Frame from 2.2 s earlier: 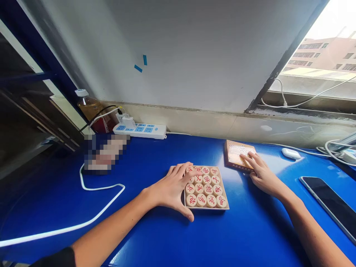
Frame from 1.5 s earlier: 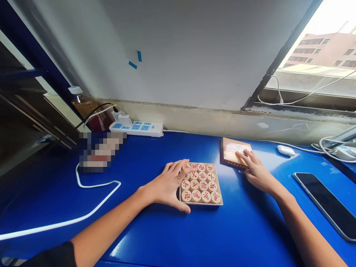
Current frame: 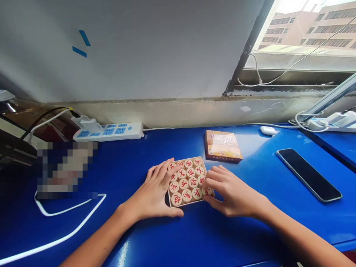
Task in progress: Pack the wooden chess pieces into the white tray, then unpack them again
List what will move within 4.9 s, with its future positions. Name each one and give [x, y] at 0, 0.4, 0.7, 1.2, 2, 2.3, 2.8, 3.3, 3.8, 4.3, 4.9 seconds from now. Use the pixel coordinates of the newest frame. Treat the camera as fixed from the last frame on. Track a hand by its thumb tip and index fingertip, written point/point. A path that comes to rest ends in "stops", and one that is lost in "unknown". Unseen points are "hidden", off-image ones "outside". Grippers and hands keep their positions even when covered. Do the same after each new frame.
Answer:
white square tray: [189, 182] [189, 182] [188, 182] [189, 183] [185, 181] [181, 181] [185, 184] [179, 189] [189, 193] [191, 190] [192, 196]
round wooden chess piece, red character: [207, 191] [218, 185] [220, 186] [223, 188] [223, 188] [223, 188] [223, 188] [223, 188] [223, 188] [223, 188] hidden
round wooden chess piece, red character: [202, 180] [202, 180] [202, 180] [222, 176] hidden hidden hidden [228, 181] [228, 181] [228, 181] hidden
round wooden chess piece, red character: [199, 171] [199, 171] [199, 171] [199, 171] [202, 188] [210, 169] [211, 171] [213, 174] [213, 174] [213, 174] hidden
round wooden chess piece, red character: [193, 182] [193, 182] [193, 182] [193, 182] [193, 182] [193, 182] [193, 182] [223, 166] [230, 172] hidden hidden
round wooden chess piece, red character: [197, 162] [197, 162] [197, 162] [197, 162] [197, 162] [197, 162] [197, 162] [197, 162] [197, 162] [197, 162] [201, 173]
left hand: [180, 214]/[181, 168] [180, 214]/[181, 168] [180, 214]/[181, 169] [180, 213]/[181, 170] [177, 213]/[178, 168] [174, 216]/[173, 167] [181, 220]/[176, 169] [168, 225]/[171, 170] [183, 228]/[188, 174] [184, 227]/[182, 171] [181, 234]/[184, 174]
right hand: [206, 196]/[208, 195] [217, 188]/[217, 187] [205, 185]/[205, 185] [226, 188]/[226, 189] [205, 189]/[205, 190] [210, 171]/[212, 171] [198, 181]/[199, 184] [224, 163]/[225, 165] [198, 199]/[199, 200] [236, 173]/[238, 175] [203, 184]/[200, 183]

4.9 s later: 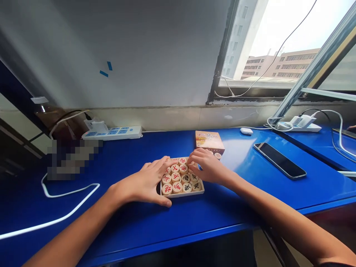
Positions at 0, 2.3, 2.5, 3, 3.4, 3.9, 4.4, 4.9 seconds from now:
white square tray: [181, 177] [170, 177] [171, 176] [171, 177] [171, 177] [173, 182] [155, 172] [161, 174]
left hand: [170, 206]/[175, 160] [161, 210]/[164, 159] [162, 210]/[162, 160] [163, 211]/[163, 163] [163, 212]/[164, 162] [160, 217]/[166, 163] [143, 200]/[152, 152] [148, 207]/[153, 157]
right hand: [191, 167]/[188, 166] [177, 169]/[179, 169] [190, 151]/[194, 153] [200, 152]/[207, 160] [187, 159]/[188, 161] [177, 177]/[177, 177] [179, 161]/[178, 154] [181, 160]/[176, 153]

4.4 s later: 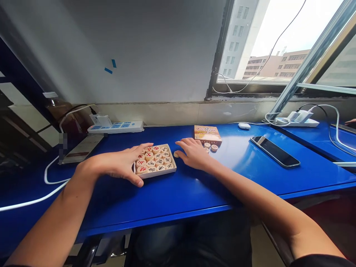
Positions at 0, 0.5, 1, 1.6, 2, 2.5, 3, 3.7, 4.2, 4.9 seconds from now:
white square tray: [155, 161] [160, 163] [162, 164] [166, 166] [165, 166] [166, 166] [177, 169] [172, 169] [173, 170] [168, 168]
orange printed box lid: [207, 134] [207, 134] [207, 134] [210, 127] [211, 128] [210, 126] [210, 126] [202, 126] stops
left hand: [143, 184]/[152, 143] [148, 190]/[153, 149] [152, 193]/[160, 150] [154, 195]/[161, 152] [154, 195]/[159, 153] [153, 196]/[161, 153] [165, 202]/[172, 154] [161, 201]/[166, 153] [159, 200]/[165, 149] [156, 196]/[161, 147]
right hand: [177, 152]/[176, 146] [179, 151]/[174, 145] [199, 150]/[191, 145] [200, 135]/[201, 133] [189, 150]/[186, 145] [204, 131]/[208, 136] [195, 138]/[195, 140] [200, 132]/[200, 131] [176, 148]/[177, 147] [172, 158]/[165, 155]

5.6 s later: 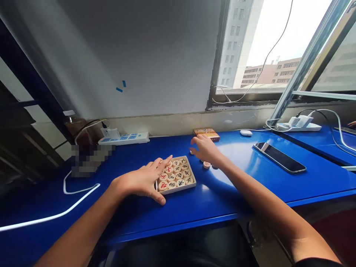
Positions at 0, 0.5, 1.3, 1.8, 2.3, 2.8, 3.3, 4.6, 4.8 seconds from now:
round wooden chess piece, red character: [164, 186] [164, 186] [164, 186] [162, 190] [201, 140] hidden hidden hidden hidden
round wooden chess piece, red character: hidden [171, 169] [192, 161] [192, 161] [192, 161] hidden hidden hidden hidden
left hand: [165, 206]/[170, 157] [170, 201]/[172, 156] [164, 205]/[168, 158] [163, 207]/[169, 161] [167, 207]/[168, 161] [167, 206]/[168, 161] [166, 206]/[165, 156] [169, 181]/[171, 160] [170, 178]/[172, 163]
right hand: [190, 148]/[190, 145] [172, 171]/[170, 170] [166, 180]/[162, 178] [166, 190]/[168, 189] [199, 139]/[201, 140] [187, 156]/[183, 153] unknown

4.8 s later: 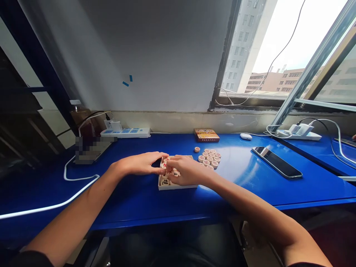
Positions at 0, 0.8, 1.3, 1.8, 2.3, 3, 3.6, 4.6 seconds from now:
white square tray: [177, 173] [178, 172] [172, 176] [173, 176] [172, 176] [171, 177] [172, 177] [174, 180]
round wooden chess piece, red character: hidden [168, 166] [192, 141] [196, 151] hidden hidden hidden hidden
left hand: [168, 172]/[171, 159] [168, 173]/[170, 153] [161, 172]/[168, 159] [169, 165]/[169, 163] [182, 169]/[184, 165] [191, 162]/[194, 158] [165, 164]/[163, 163] [165, 166]/[163, 166]
right hand: [171, 173]/[172, 172] [170, 170]/[170, 167] [192, 144]/[192, 142] [195, 150]/[194, 145] [196, 149]/[195, 144] [195, 151]/[193, 147] [184, 161]/[183, 158] [173, 170]/[170, 166]

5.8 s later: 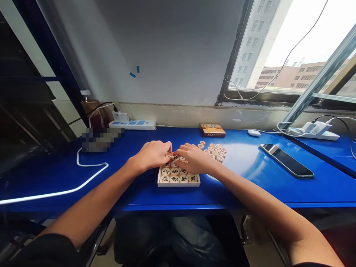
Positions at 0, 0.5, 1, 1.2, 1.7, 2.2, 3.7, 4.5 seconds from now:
white square tray: [179, 171] [179, 171] [179, 169] [167, 170] stops
round wooden chess piece, red character: [171, 156] [174, 153] [200, 132] [191, 139] [185, 155] stops
round wooden chess piece, black character: hidden hidden hidden [163, 158] [163, 158] [161, 157] [170, 150] [169, 157]
left hand: [171, 158]/[169, 155] [178, 153]/[173, 147] [168, 154]/[173, 154] [156, 155]/[162, 156] [157, 159]/[161, 154] [157, 159]/[164, 156] [169, 152]/[170, 147] [166, 160]/[170, 154]
right hand: [176, 162]/[174, 158] [176, 156]/[176, 155] [201, 133]/[202, 131] [193, 140]/[191, 135] [186, 151]/[184, 147] [190, 156]/[184, 156] [176, 157]/[176, 149] [193, 155]/[195, 148]

